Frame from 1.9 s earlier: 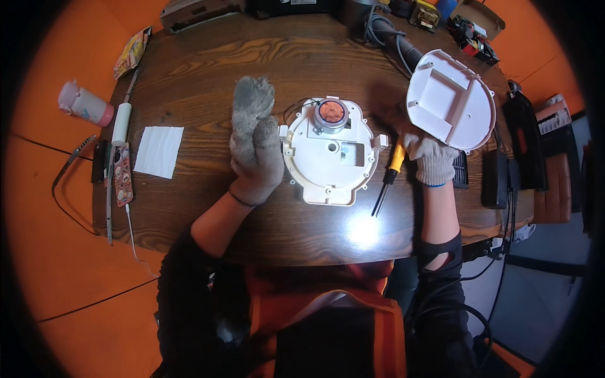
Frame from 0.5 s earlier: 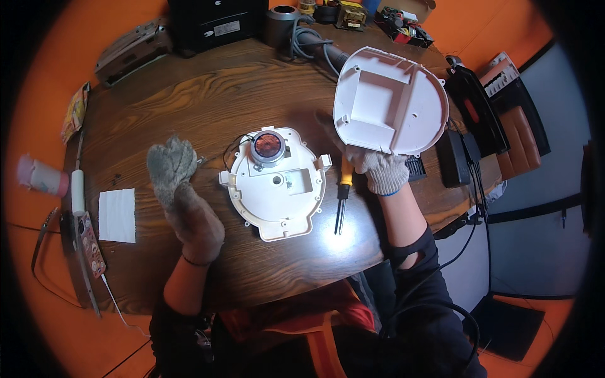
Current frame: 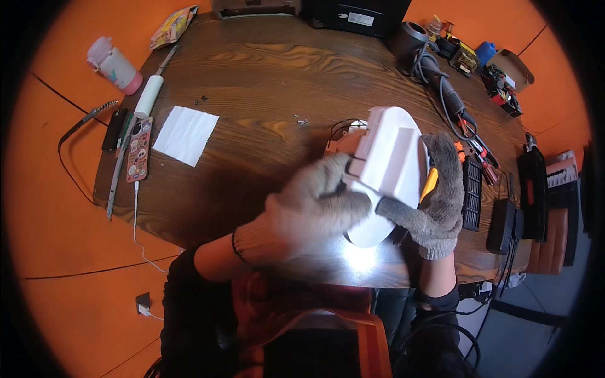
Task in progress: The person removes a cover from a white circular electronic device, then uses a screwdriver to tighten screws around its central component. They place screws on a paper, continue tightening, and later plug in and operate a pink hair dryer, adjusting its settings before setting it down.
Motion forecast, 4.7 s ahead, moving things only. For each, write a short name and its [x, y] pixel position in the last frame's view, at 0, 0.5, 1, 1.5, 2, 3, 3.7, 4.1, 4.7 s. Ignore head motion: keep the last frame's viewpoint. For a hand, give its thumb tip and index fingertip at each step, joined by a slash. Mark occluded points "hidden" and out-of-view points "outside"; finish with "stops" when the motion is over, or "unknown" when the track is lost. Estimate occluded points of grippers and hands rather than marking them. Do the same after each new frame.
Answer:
white plastic cover: [386, 170] [261, 67] [285, 68] stops
white circular device with motor: [348, 139] [348, 139] [348, 139] [371, 176] [369, 171] [368, 178] stops
yellow-handled screwdriver: [428, 185] [428, 185] [427, 203] [456, 163] [460, 136] [453, 164] [479, 155] [480, 156] [470, 162]
left hand: [349, 178]/[366, 168] [233, 66]/[235, 63] [258, 65]/[233, 46] [342, 221]/[356, 206] [353, 208]/[363, 199] [339, 233]/[362, 196] [336, 227]/[361, 189] [346, 224]/[364, 185] [347, 226]/[361, 190]
right hand: [380, 214]/[432, 133] [451, 161]/[458, 153] [424, 174]/[438, 165] [480, 179]/[496, 152] [480, 178]/[494, 156] [468, 201]/[475, 172] [445, 139]/[483, 100] [444, 127]/[485, 98] [455, 150]/[479, 126]

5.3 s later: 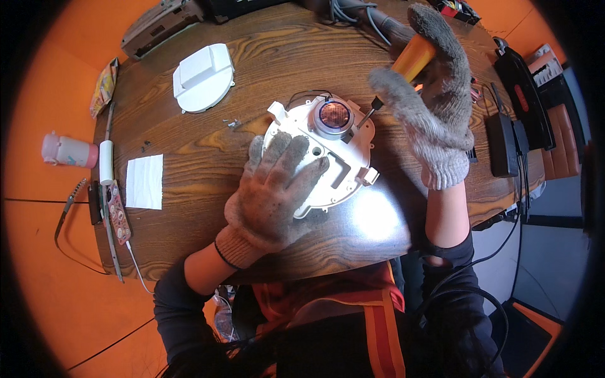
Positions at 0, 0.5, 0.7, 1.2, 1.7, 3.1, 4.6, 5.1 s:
white circular device with motor: [320, 154] [319, 154] [319, 154] [319, 154] [319, 155] [334, 160] stops
yellow-handled screwdriver: [391, 83] [390, 82] [388, 86] [389, 89] [391, 83] [368, 64] [411, 66] [409, 68]
left hand: [324, 207]/[321, 165] [325, 209]/[322, 167] [325, 210]/[322, 167] [324, 207]/[322, 166] [324, 211]/[321, 165] [335, 220]/[348, 197] [249, 139]/[250, 118] [167, 154]/[160, 145]
right hand: [388, 67]/[422, 9] [402, 50]/[451, 19] [388, 85]/[422, 13] [401, 73]/[427, 32] [391, 73]/[425, 21] [362, 41]/outside [417, 54]/[441, 27] [421, 48]/[425, 46]

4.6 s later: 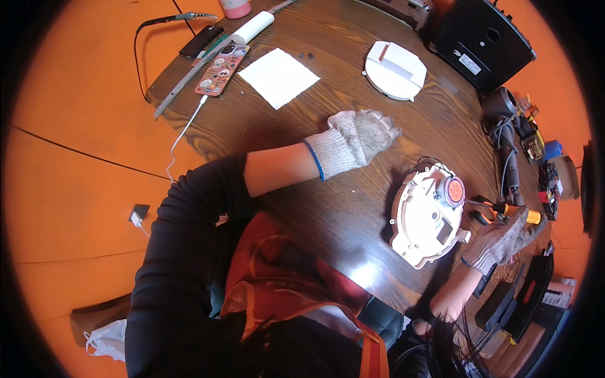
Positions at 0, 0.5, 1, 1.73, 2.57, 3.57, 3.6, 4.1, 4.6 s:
left hand: [380, 140]/[394, 129] [315, 80]/[315, 68] [274, 64]/[275, 46] [292, 45]/[296, 35] [282, 2]/outside [178, 192]/[181, 190] [178, 193]/[181, 191] [133, 189]/[135, 185] [244, 93]/[247, 83]
right hand: [513, 206]/[538, 207] [517, 205]/[518, 205] [512, 203]/[513, 203] [510, 201]/[511, 200] [510, 200]/[511, 200] [513, 195]/[506, 193] [513, 195]/[506, 193] [513, 195]/[506, 193] [510, 200]/[508, 199]

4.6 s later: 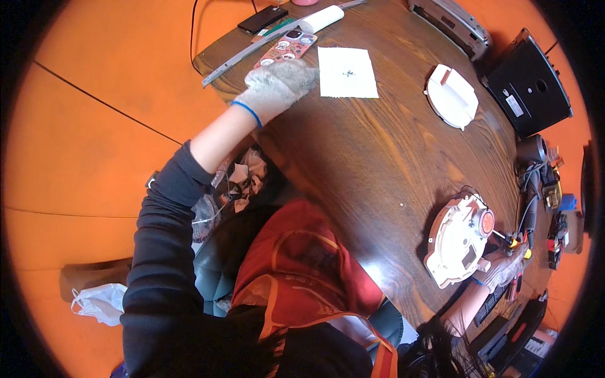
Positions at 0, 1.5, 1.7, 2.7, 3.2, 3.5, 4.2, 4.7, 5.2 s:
white circular device with motor: [459, 240] [454, 236] [455, 238] [455, 238] [455, 238] [455, 238] [454, 241] [454, 241] [443, 241]
yellow-handled screwdriver: [513, 244] [521, 260] [523, 272] [517, 264] [520, 266] [523, 273] [502, 260] [491, 268] [531, 290]
white paper sheet: [347, 73] [347, 73] [347, 73] [354, 76] [377, 108] [386, 133] [384, 139] stops
bunch of small silver screws: [348, 73] [348, 73] [348, 73] [366, 94] [375, 106] [386, 133] stops
left hand: [305, 81]/[309, 72] [440, 294]/[457, 277] [462, 280]/[486, 255] [345, 75]/[347, 57] [354, 150]/[364, 128] [357, 185]/[372, 158] [417, 267]/[440, 264] [414, 274]/[436, 264] [406, 258]/[416, 259]
right hand: [524, 241]/[522, 239] [530, 265]/[542, 282] [522, 271]/[542, 274] [527, 274]/[538, 266] [527, 274]/[538, 268] [535, 279]/[541, 275] [519, 271]/[538, 271] [508, 286]/[526, 269] [529, 297]/[550, 297]

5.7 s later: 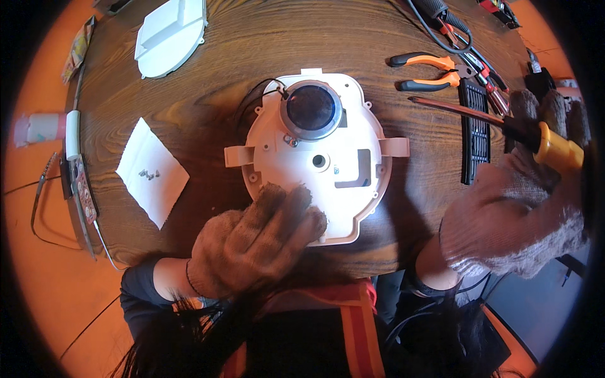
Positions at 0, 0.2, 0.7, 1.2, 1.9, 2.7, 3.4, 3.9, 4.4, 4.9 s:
white circular device with motor: [319, 159] [319, 159] [320, 160] [319, 160] [326, 155] [333, 154] [330, 158] [331, 159] [330, 161] [316, 164]
yellow-handled screwdriver: [537, 139] [531, 130] [525, 131] [528, 134] [504, 136] [418, 128] [373, 92] [365, 103] [349, 96] [350, 101]
left hand: [286, 228]/[303, 216] [286, 226]/[298, 216] [287, 228]/[298, 216] [288, 238]/[292, 229] [317, 255]/[315, 231] [302, 254]/[329, 228] [299, 241]/[308, 217] [301, 230]/[299, 194] [289, 236]/[288, 213] [279, 231]/[279, 209]
right hand: [531, 164]/[573, 149] [538, 160]/[574, 145] [533, 147]/[574, 146] [527, 158]/[566, 154] [516, 139]/[568, 147] unknown

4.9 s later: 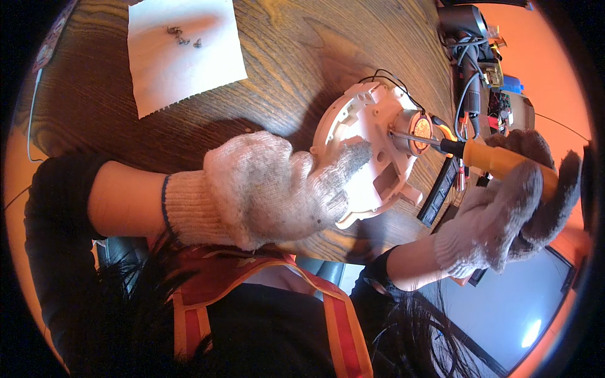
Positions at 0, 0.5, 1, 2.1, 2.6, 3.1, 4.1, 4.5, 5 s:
white circular device with motor: [369, 152] [373, 151] [392, 71] [390, 35] [377, 121] [370, 146] [374, 155] stops
yellow-handled screwdriver: [467, 151] [500, 184] [461, 161] [458, 161] [455, 180] [488, 204] [470, 153] [471, 159] [466, 161]
left hand: [320, 192]/[337, 173] [316, 185]/[335, 167] [310, 101]/[329, 57] outside/[302, 6] [318, 152]/[341, 139] [313, 216]/[326, 199] [317, 228]/[329, 214] [328, 221]/[339, 202] [336, 223]/[350, 200]
right hand: [531, 173]/[564, 149] [532, 216]/[536, 204] [477, 178]/[475, 171] [474, 177]/[473, 168] [488, 189]/[486, 178] [521, 241]/[525, 216] [531, 154]/[534, 154] [527, 181]/[555, 144] [542, 180]/[547, 147]

